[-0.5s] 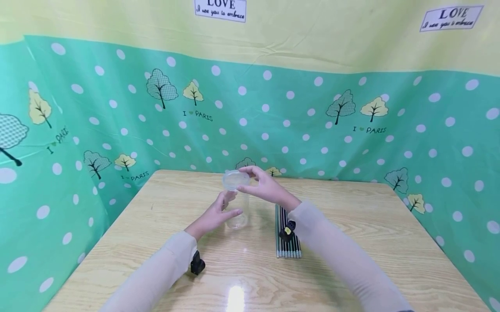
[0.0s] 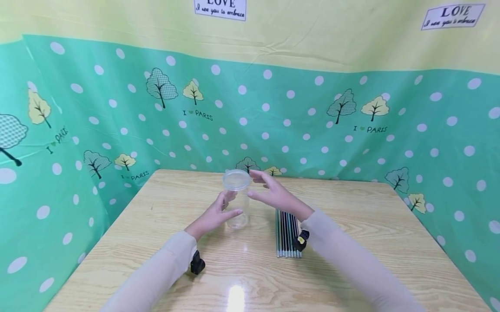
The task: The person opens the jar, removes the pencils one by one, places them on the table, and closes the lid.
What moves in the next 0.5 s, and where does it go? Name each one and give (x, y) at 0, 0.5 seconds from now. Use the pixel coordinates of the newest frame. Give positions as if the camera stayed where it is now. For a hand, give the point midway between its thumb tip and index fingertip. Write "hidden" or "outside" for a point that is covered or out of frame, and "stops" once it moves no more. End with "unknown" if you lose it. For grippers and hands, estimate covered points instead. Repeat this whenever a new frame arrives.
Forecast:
right hand: (245, 182) (265, 196)

